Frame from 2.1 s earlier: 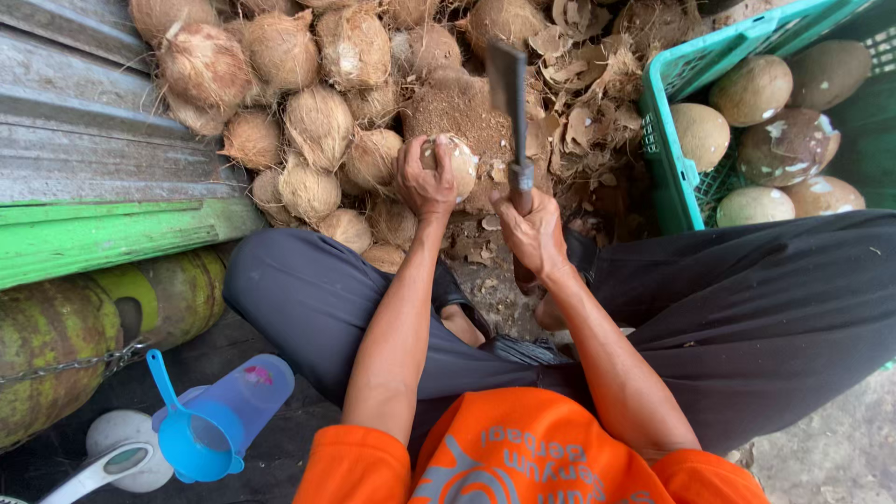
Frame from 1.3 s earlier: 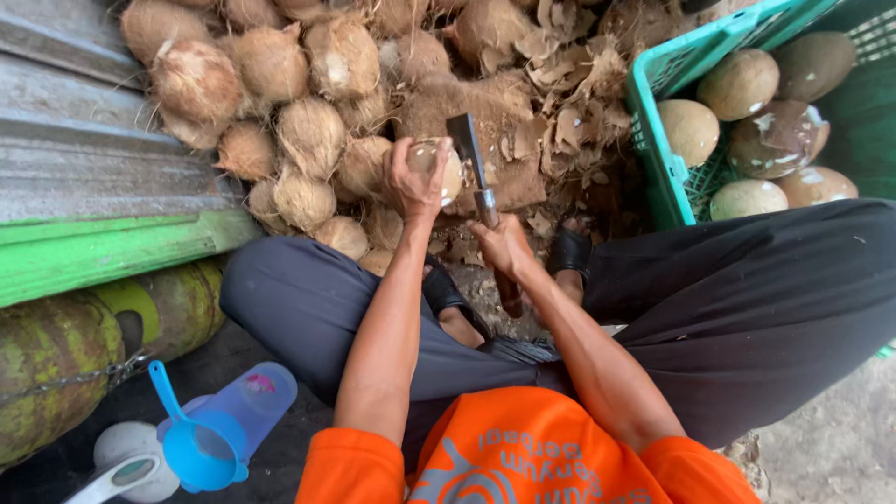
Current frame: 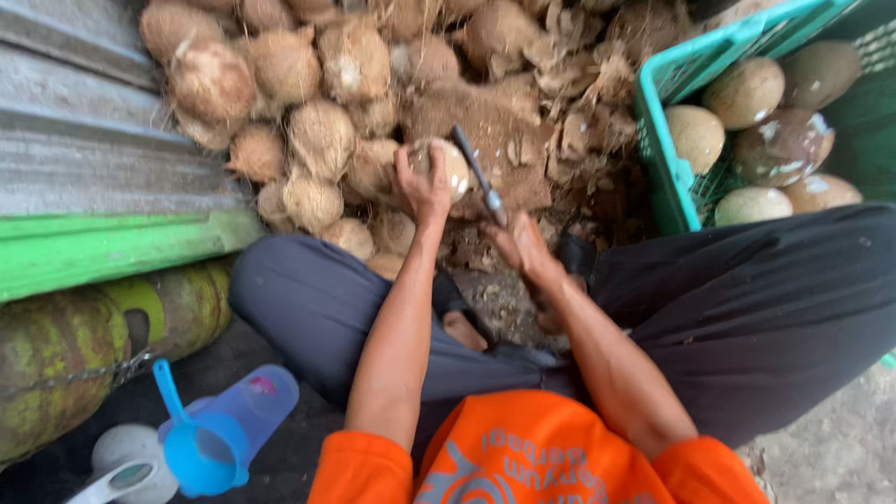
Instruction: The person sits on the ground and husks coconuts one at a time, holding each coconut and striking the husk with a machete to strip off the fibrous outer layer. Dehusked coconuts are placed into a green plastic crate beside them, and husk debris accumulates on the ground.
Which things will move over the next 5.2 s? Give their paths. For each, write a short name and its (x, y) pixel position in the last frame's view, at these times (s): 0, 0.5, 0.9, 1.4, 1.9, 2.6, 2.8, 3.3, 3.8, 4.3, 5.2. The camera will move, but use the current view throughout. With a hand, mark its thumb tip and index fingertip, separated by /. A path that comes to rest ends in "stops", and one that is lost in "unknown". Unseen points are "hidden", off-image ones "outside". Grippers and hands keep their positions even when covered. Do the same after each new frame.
machete with wooden handle: (493, 202) (516, 177) (507, 187) (496, 198) (489, 202) (489, 194) (497, 194) (494, 189) (497, 189) (497, 186) (495, 195)
left hand: (439, 141)/(416, 144) (440, 140)/(429, 150) (436, 133)/(429, 151) (436, 143)/(429, 148) (446, 143)/(408, 141) (424, 133)/(424, 156) (427, 137)/(432, 158) (423, 139)/(430, 157) (421, 141)/(427, 154) (432, 151)/(429, 158) (441, 146)/(410, 139)
right hand: (484, 226)/(494, 237) (502, 206)/(512, 216) (491, 211)/(498, 224) (484, 228)/(501, 239) (481, 227)/(498, 237) (478, 217)/(497, 235) stops

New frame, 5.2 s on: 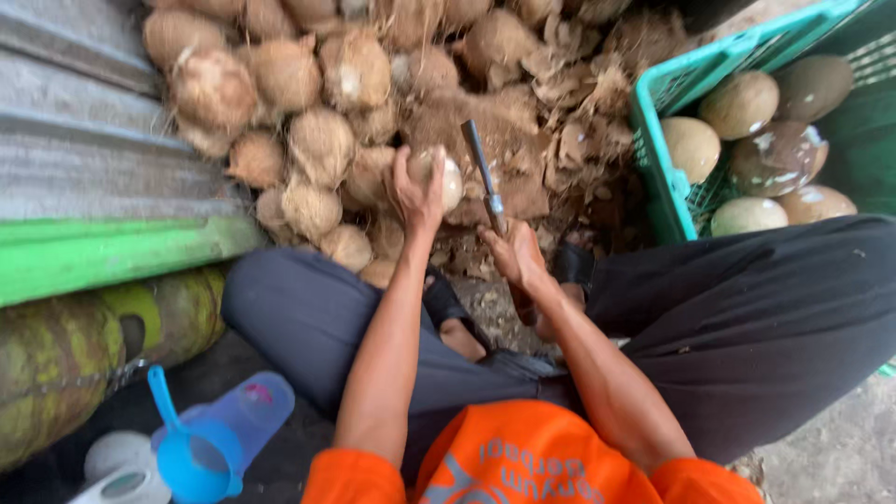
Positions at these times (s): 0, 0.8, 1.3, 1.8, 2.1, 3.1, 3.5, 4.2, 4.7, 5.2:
machete with wooden handle: (494, 204) (483, 205) (558, 162) (488, 205) (489, 208) (496, 193) (497, 208) (459, 189) (436, 231) hidden
smooth pale coconut with white spots: (434, 182) (419, 183) (425, 177) (436, 184) (436, 186) (417, 193) (510, 133) (749, 177) stops
hairy brown coconut: (644, 39) (644, 39) (644, 39) (644, 39) (644, 39) (644, 39) (644, 39) (644, 39) (637, 72) (629, 90)
left hand: (440, 155)/(410, 148) (413, 152)/(410, 145) (413, 155)/(401, 152) (425, 150)/(425, 163) (425, 157)/(422, 164) (428, 170)/(403, 167) (531, 113)/(490, 104) (619, 71)/(584, 61) (652, 100)/(595, 60) (638, 32)/(603, 69)
right hand: (483, 227)/(493, 240) (480, 230)/(492, 242) (542, 184)/(553, 196) (481, 226)/(493, 244) (487, 233)/(489, 243) (481, 217)/(494, 228) (476, 217)/(491, 232) (458, 257)/(467, 266) (434, 310)/(439, 315) (453, 274)/(460, 270)

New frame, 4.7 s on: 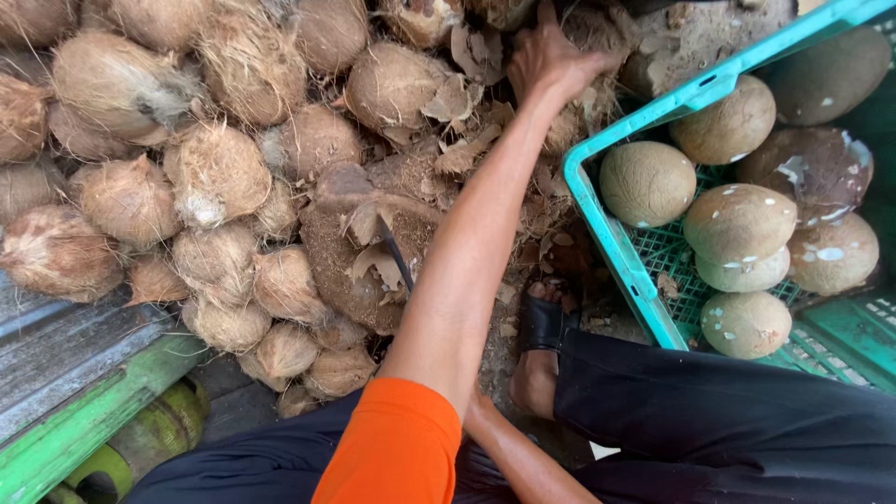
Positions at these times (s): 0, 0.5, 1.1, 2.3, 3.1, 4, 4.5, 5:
machete with wooden handle: (399, 260) hidden hidden (481, 194) (528, 175) (580, 144) (519, 196) (475, 237)
hairy brown coconut: (594, 35) (587, 55) (589, 73) (368, 217) (297, 211) (375, 219) (380, 214) (390, 218)
left hand: (621, 61)/(543, 10) outside/(552, 28) (624, 67)/outside (343, 205)/(280, 194) (266, 224)/(281, 217) (395, 214)/(319, 184) (330, 180)/(349, 172) (352, 192)/(366, 190)
right hand: (412, 352)/(421, 349) (419, 323)/(429, 309) (429, 342)/(420, 343) (470, 230)/(482, 226) (514, 207)/(532, 204) (543, 167)/(545, 160) (503, 221)/(517, 226) (464, 261)/(496, 277)

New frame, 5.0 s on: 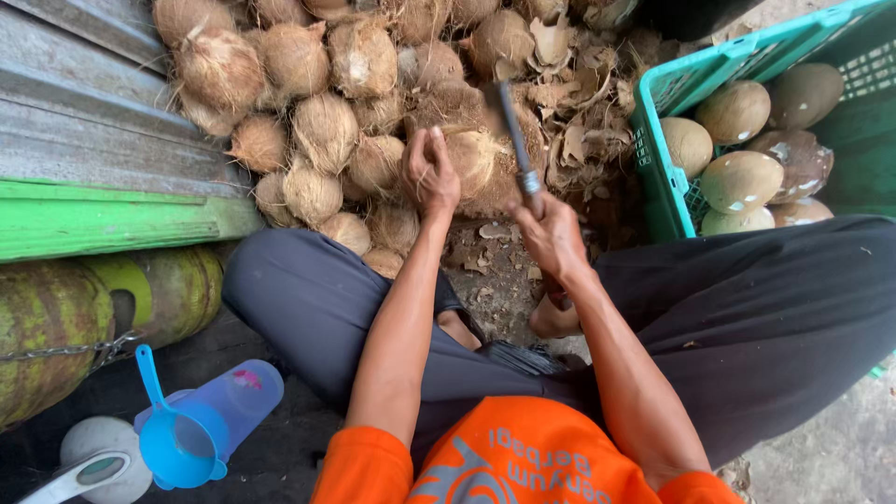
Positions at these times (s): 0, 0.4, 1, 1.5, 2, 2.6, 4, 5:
machete with wooden handle: (529, 183) (515, 195) (598, 129) (509, 193) (554, 163) (623, 144) (537, 186) (554, 160)
left hand: (433, 134)/(437, 144) (434, 137)/(436, 140) (425, 146)/(422, 139) (435, 147)/(418, 122) (437, 131)/(442, 149) (449, 133)/(448, 147) (459, 126)/(456, 133) (450, 136)/(420, 129)
right hand: (513, 204)/(537, 223) (497, 220)/(497, 229) (540, 170)/(542, 207) (491, 223)/(502, 224) (532, 190)/(538, 214) (570, 176)/(570, 199) (525, 207)/(533, 226) (527, 198)/(530, 217)

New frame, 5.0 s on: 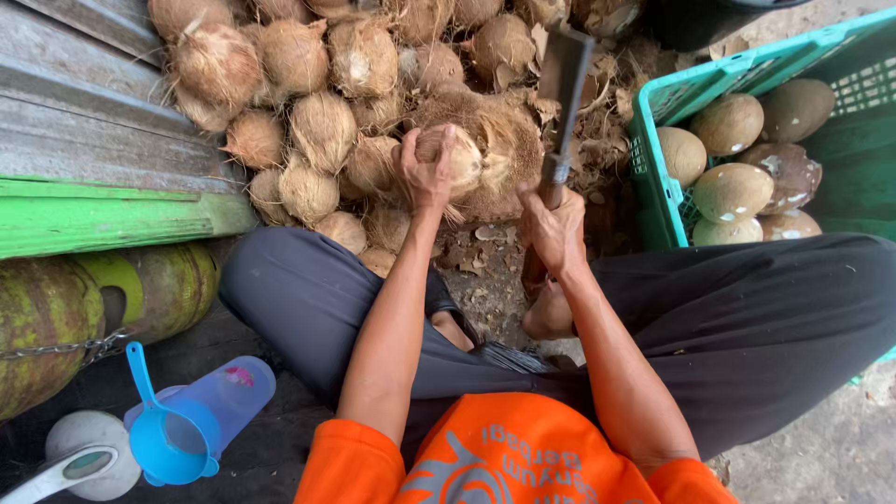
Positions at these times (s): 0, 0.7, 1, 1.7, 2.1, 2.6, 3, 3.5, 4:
machete with wooden handle: (556, 169) (494, 207) (537, 173) (534, 160) (504, 183) stops
hairy brown coconut: (445, 160) (436, 168) (434, 166) (419, 170) (429, 168) (433, 164) (440, 151) (433, 139) (448, 150)
tuft of coconut husk fibre: hidden hidden hidden hidden hidden hidden (480, 184) (490, 278) hidden
left hand: (448, 136)/(418, 127) (426, 137)/(410, 144) (426, 142)/(409, 151) (395, 138)/(404, 141) (409, 133)/(416, 141) (431, 132)/(411, 123) (465, 138)/(438, 114) (454, 124)/(422, 107) (455, 124)/(392, 123)
right hand: (525, 200)/(527, 219) (479, 234)/(479, 243) (504, 197)/(507, 219) (532, 186)/(540, 195) (482, 185)/(458, 133) (485, 168)/(476, 159) (479, 172)/(485, 185) (507, 295)/(516, 291) (576, 25)/outside

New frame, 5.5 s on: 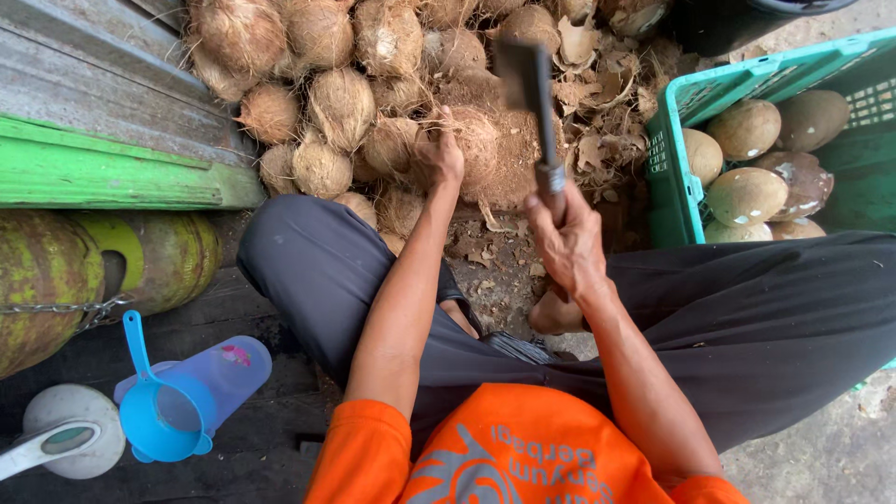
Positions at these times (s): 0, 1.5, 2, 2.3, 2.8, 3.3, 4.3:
machete with wooden handle: (552, 178) (523, 190) (525, 187) (516, 184) (531, 193) (519, 184) (518, 187)
left hand: (439, 100)/(446, 142) (447, 107)/(417, 120) (440, 104)/(405, 119) (445, 107)/(436, 130) (446, 106)/(432, 112) (449, 104)/(440, 116) (442, 111)/(429, 117)
right hand: (532, 207)/(536, 212) (508, 212)/(511, 224) (505, 212)/(512, 229) (500, 214)/(504, 225) (516, 207)/(518, 220) (501, 207)/(504, 216) (504, 204)/(513, 221)

